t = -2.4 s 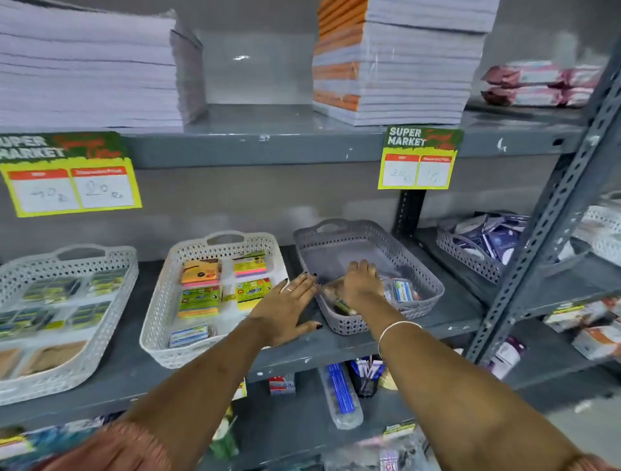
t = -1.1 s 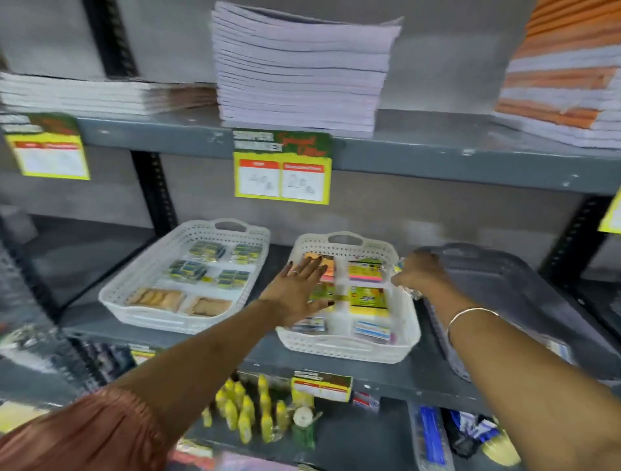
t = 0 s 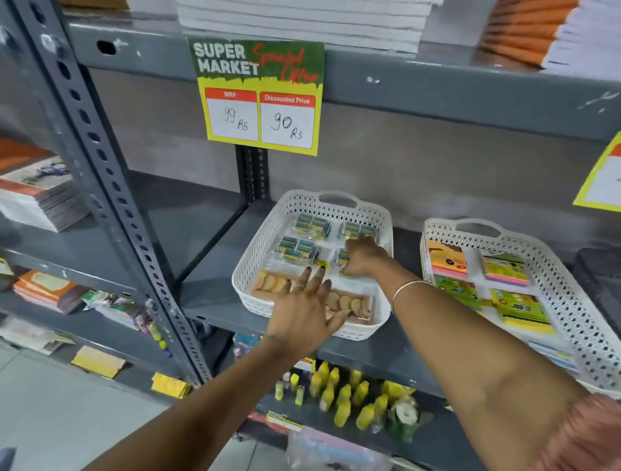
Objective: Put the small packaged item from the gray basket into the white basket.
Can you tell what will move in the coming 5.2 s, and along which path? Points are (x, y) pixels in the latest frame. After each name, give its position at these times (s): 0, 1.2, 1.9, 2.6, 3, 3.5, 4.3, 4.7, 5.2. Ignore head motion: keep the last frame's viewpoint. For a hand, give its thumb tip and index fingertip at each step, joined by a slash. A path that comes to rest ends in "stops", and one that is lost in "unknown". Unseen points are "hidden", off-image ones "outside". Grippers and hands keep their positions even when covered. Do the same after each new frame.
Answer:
clear pack of green-blue small items: (343, 258) (355, 264) stops
tan pack of wooden pieces: outside outside outside (592, 243) (375, 254) (342, 292) (350, 295) stops
left hand: (344, 306)/(327, 274) (576, 390)/(568, 322) outside (491, 339)/(437, 289) (361, 317)/(323, 276) (350, 315)/(324, 279) (585, 380)/(568, 319) outside outside
right hand: (344, 271)/(349, 246) (564, 279)/(576, 263) outside (557, 246)/(567, 239) (357, 264)/(373, 253) (337, 303)/(354, 290) (580, 288)/(584, 272) outside outside

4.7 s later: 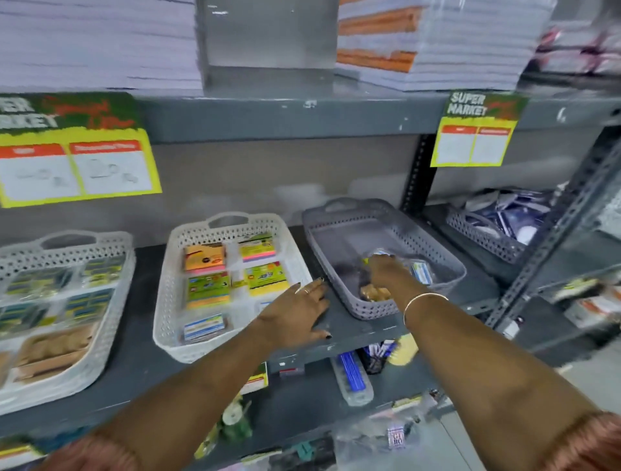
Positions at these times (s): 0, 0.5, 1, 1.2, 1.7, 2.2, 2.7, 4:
tan pack of wooden pieces: (375, 292) (367, 280) (245, 229) (108, 246) outside outside outside outside
left hand: (332, 331)/(331, 294) (334, 335)/(333, 290) (171, 295)/(156, 264) outside outside outside outside (342, 325)/(335, 282)
right hand: (371, 278)/(374, 268) (373, 292)/(371, 272) (241, 239)/(255, 224) (111, 263)/(130, 239) outside outside outside (387, 263)/(391, 247)

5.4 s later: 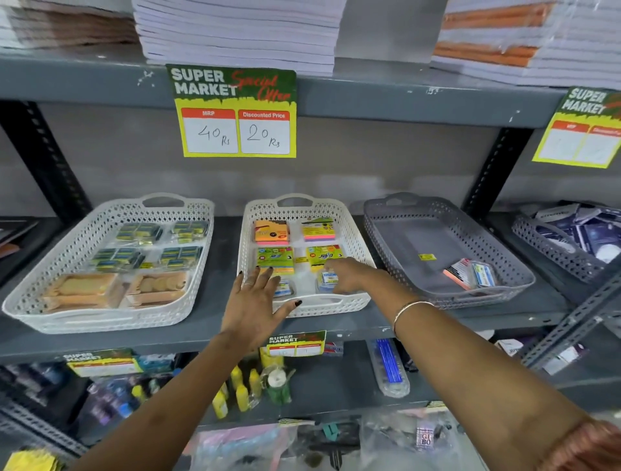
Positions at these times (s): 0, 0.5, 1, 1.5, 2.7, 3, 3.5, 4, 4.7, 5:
clear box with blue-white label: (482, 276) (482, 276) (481, 271) (394, 218) (267, 283) (275, 283) stops
pink sticky note pack with printed label: (459, 274) (459, 274) (459, 274) (459, 274) (459, 274) (459, 274) (459, 274) (457, 268) (316, 226) (310, 247)
left hand: (302, 297)/(280, 270) (384, 289)/(368, 253) (394, 300)/(378, 260) (374, 289)/(357, 259) (257, 328)/(231, 298) (257, 304)/(229, 276) (388, 304)/(382, 264) (390, 307)/(383, 267) (254, 287)/(228, 260) (247, 331)/(226, 298)
right hand: (333, 290)/(325, 265) (414, 242)/(428, 229) (469, 274)/(485, 262) (398, 223)/(411, 202) (274, 297)/(262, 270) (294, 245)/(299, 223) (440, 266)/(456, 248) (431, 267)/(458, 250) (313, 242)/(316, 211) (313, 268)/(310, 237)

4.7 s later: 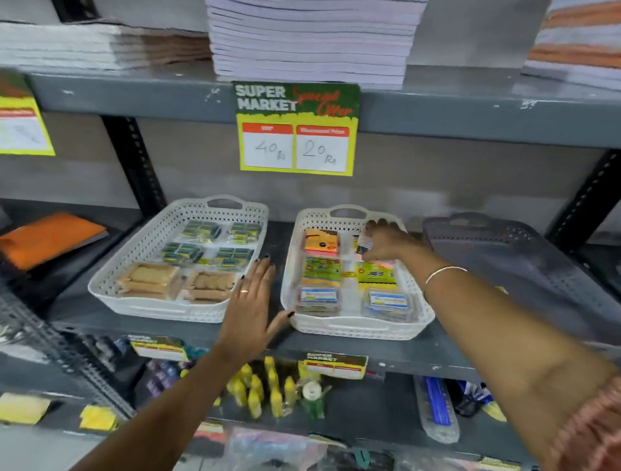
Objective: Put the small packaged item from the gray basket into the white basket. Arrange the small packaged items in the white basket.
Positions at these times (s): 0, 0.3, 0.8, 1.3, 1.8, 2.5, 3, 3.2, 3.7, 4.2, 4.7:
tan pack of wooden pieces: (148, 277) (148, 277) (148, 277) (148, 277) (148, 277) (148, 277) (148, 277) (148, 277) (148, 277) (168, 277) (170, 278)
pink sticky note pack with printed label: (367, 243) (358, 264) (362, 269) (365, 271) (373, 274) (372, 272) (368, 271) (368, 271) (361, 272) stops
left hand: (296, 300)/(274, 268) (285, 342)/(269, 304) (284, 341)/(267, 315) (285, 341)/(267, 315) (309, 282)/(295, 253) (333, 308)/(327, 282) (327, 288)/(332, 257) (326, 288)/(333, 260) (255, 238)/(254, 208) (147, 290)/(169, 261) (158, 287)/(172, 250)
right hand: (362, 258)/(368, 225) (359, 284)/(360, 251) (365, 289)/(358, 251) (368, 290)/(358, 252) (356, 260)/(367, 265) (374, 310)/(365, 278) (367, 294)/(364, 254) (367, 290)/(367, 258) (283, 239)/(286, 214) (197, 293)/(203, 265) (193, 285)/(207, 261)

